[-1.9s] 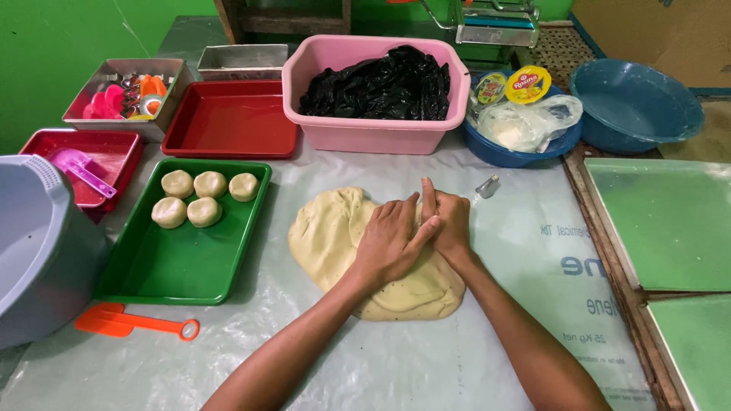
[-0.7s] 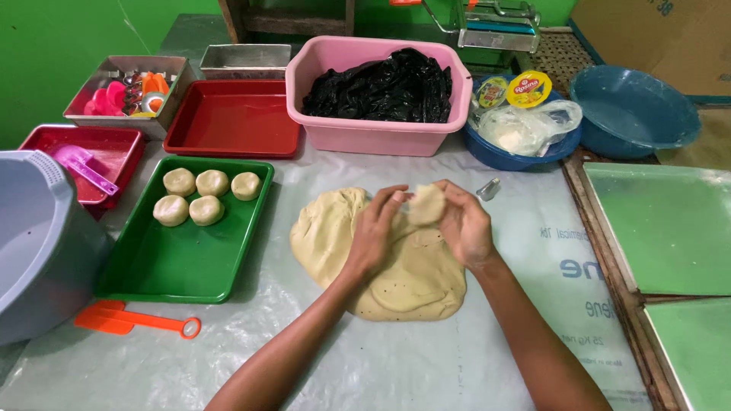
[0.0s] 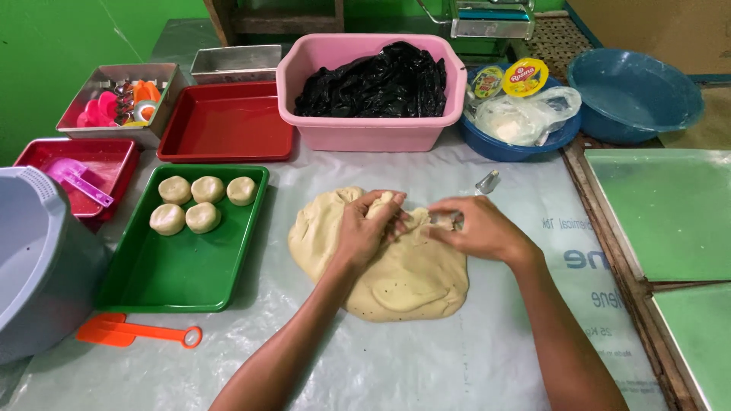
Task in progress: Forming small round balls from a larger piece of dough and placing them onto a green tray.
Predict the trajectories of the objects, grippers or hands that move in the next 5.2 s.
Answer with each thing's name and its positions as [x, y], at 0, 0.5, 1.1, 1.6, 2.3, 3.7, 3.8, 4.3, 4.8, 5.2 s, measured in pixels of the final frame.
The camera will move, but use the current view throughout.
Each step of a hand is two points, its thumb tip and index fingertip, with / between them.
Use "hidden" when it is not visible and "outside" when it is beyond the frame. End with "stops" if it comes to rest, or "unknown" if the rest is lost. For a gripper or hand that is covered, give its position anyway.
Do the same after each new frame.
left hand: [398, 198]/[405, 201] [406, 204]/[405, 213] [404, 205]/[404, 214] [403, 204]/[403, 212] [402, 204]/[402, 213] [394, 206]/[402, 194] [394, 205]/[403, 194] [395, 207]/[404, 197] [398, 209]/[402, 207] [395, 194]/[391, 221]
right hand: [426, 234]/[429, 211] [446, 240]/[438, 221] [450, 219]/[448, 210] [451, 233]/[454, 221] [466, 214]/[455, 204] [485, 295]/[491, 267] [478, 294]/[491, 266] [475, 280]/[470, 277] [456, 221]/[450, 207] [457, 224]/[451, 216]

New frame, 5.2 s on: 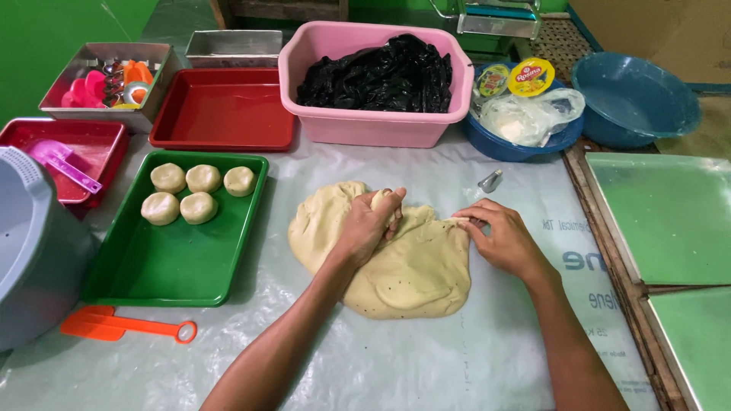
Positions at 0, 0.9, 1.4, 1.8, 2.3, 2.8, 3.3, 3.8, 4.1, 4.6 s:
small dough ball: [382, 202] [385, 205] [383, 200] [386, 201] [390, 200] [373, 201] [393, 208] [426, 222] [470, 212] [379, 202]
left hand: [401, 191]/[395, 218] [405, 193]/[402, 213] [398, 192]/[409, 191] [399, 193]/[413, 189] [402, 206]/[417, 198] [393, 184]/[376, 211] [358, 176]/[407, 180] [375, 179]/[442, 216] [384, 174]/[427, 186] [360, 169]/[397, 163]
right hand: [461, 223]/[456, 215] [480, 201]/[474, 187] [408, 198]/[398, 183] [406, 209]/[402, 179] [427, 203]/[419, 188] [430, 196]/[428, 187] [395, 236]/[404, 191] [412, 212]/[413, 206] [461, 178]/[454, 211] [373, 215]/[369, 182]

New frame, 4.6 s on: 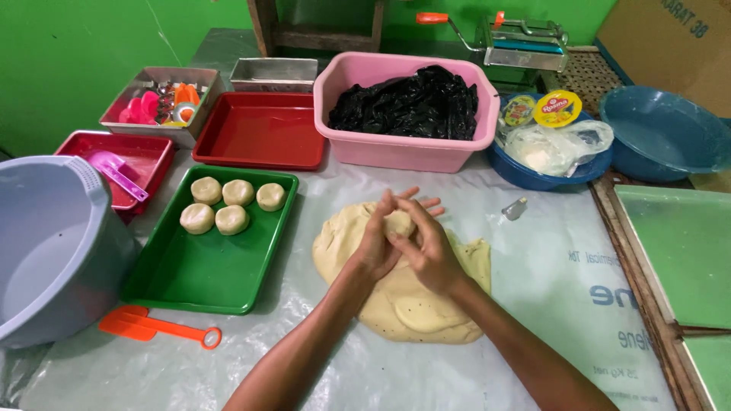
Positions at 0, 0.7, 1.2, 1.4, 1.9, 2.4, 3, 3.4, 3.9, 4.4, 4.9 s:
small dough ball: [399, 225] [408, 232] [402, 235] [406, 232] [408, 235] [411, 230] [394, 235] [452, 239] [473, 238] [461, 239] [446, 238]
left hand: [382, 192]/[418, 188] [428, 222]/[436, 211] [415, 212]/[433, 212] [406, 206]/[429, 202] [406, 211]/[427, 202] [376, 191]/[419, 195] [357, 172]/[403, 163] [436, 236]/[443, 178] [479, 283]/[453, 187] [480, 260]/[438, 180] [462, 243]/[420, 167]
right hand: [392, 237]/[389, 205] [432, 236]/[446, 183] [442, 223]/[438, 192] [442, 217]/[436, 194] [437, 216]/[431, 197] [402, 246]/[401, 210] [390, 251]/[385, 209] [472, 213]/[466, 165] [540, 198]/[500, 139] [511, 208]/[463, 158] [495, 209]/[442, 169]

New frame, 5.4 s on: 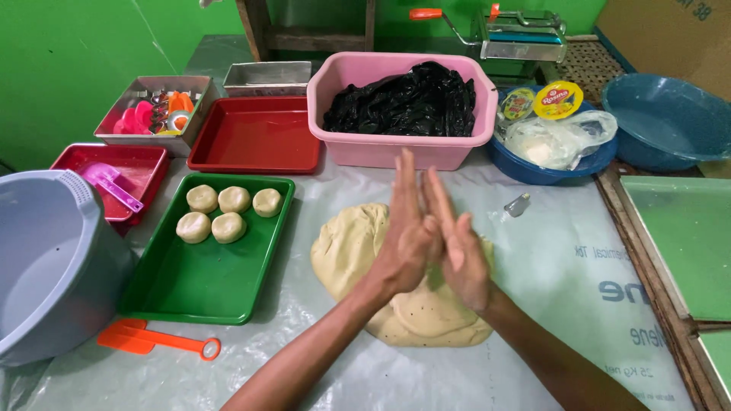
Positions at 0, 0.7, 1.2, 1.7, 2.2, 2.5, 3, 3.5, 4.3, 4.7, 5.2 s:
small dough ball: [434, 240] [414, 209] [421, 210] [431, 225] [427, 225] [424, 231] [427, 237] [412, 217] [432, 229] stops
left hand: [437, 224]/[406, 158] [436, 212]/[396, 164] [430, 210]/[397, 178] [437, 221]/[405, 183] [439, 237]/[410, 183] [440, 246]/[414, 183] [433, 223]/[412, 185] [414, 204]/[410, 179] [431, 224]/[411, 180] [437, 238]/[411, 179] [436, 223]/[410, 178]
right hand: [466, 212]/[426, 179] [457, 212]/[422, 180] [411, 231]/[416, 189] [405, 239]/[414, 209] [415, 236]/[411, 202] [408, 244]/[412, 209] [403, 249]/[408, 211] [405, 243]/[415, 197] [409, 240]/[418, 191] [408, 247]/[412, 202] [408, 245]/[411, 204]

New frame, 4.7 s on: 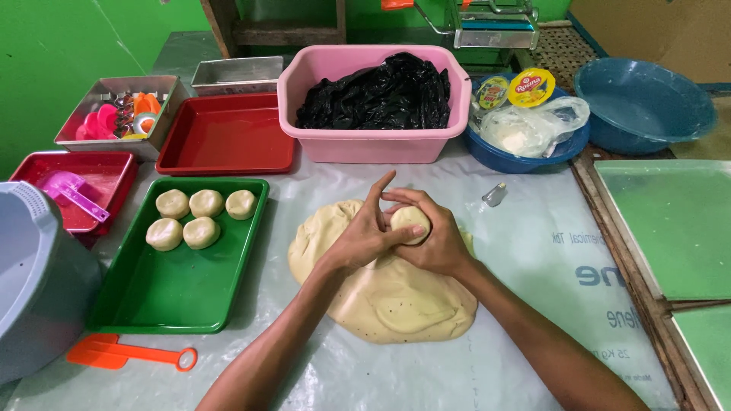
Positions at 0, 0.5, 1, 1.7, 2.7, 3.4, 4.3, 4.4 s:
left hand: [417, 233]/[389, 173] [414, 218]/[388, 172] [413, 233]/[382, 169] [418, 233]/[388, 173] [415, 225]/[376, 176] [424, 236]/[384, 178] [416, 223]/[376, 179] [418, 224]/[377, 182]
right hand: [388, 244]/[390, 198] [388, 242]/[389, 199] [392, 242]/[397, 193] [387, 247]/[388, 200] [397, 243]/[394, 212] [393, 242]/[387, 216] [392, 237]/[384, 206] [394, 230]/[396, 210]

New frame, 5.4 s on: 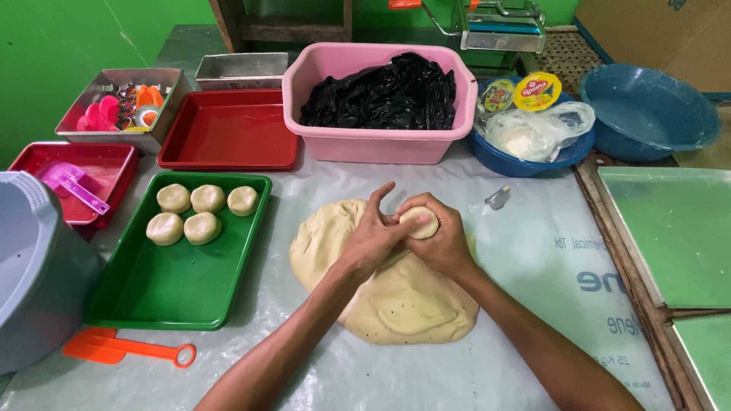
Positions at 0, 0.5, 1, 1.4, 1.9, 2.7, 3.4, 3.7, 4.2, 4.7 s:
small dough ball: [418, 223] [416, 224] [410, 216] [404, 214] [415, 227] [415, 198] [215, 220] [206, 241] [218, 240] [195, 242]
left hand: [423, 221]/[388, 186] [425, 237]/[394, 180] [415, 217]/[384, 179] [410, 208]/[382, 173] [430, 241]/[393, 182] [385, 191]/[379, 181] [393, 208]/[393, 194] [407, 212]/[388, 187] [407, 214]/[386, 188] [392, 213]/[390, 191]
right hand: [398, 233]/[401, 213] [397, 242]/[394, 205] [394, 240]/[406, 188] [393, 233]/[398, 191] [395, 239]/[399, 211] [415, 212]/[420, 176] [229, 244]/[215, 204] [218, 257]/[207, 226] [224, 254]/[232, 225] [230, 201]/[254, 178]

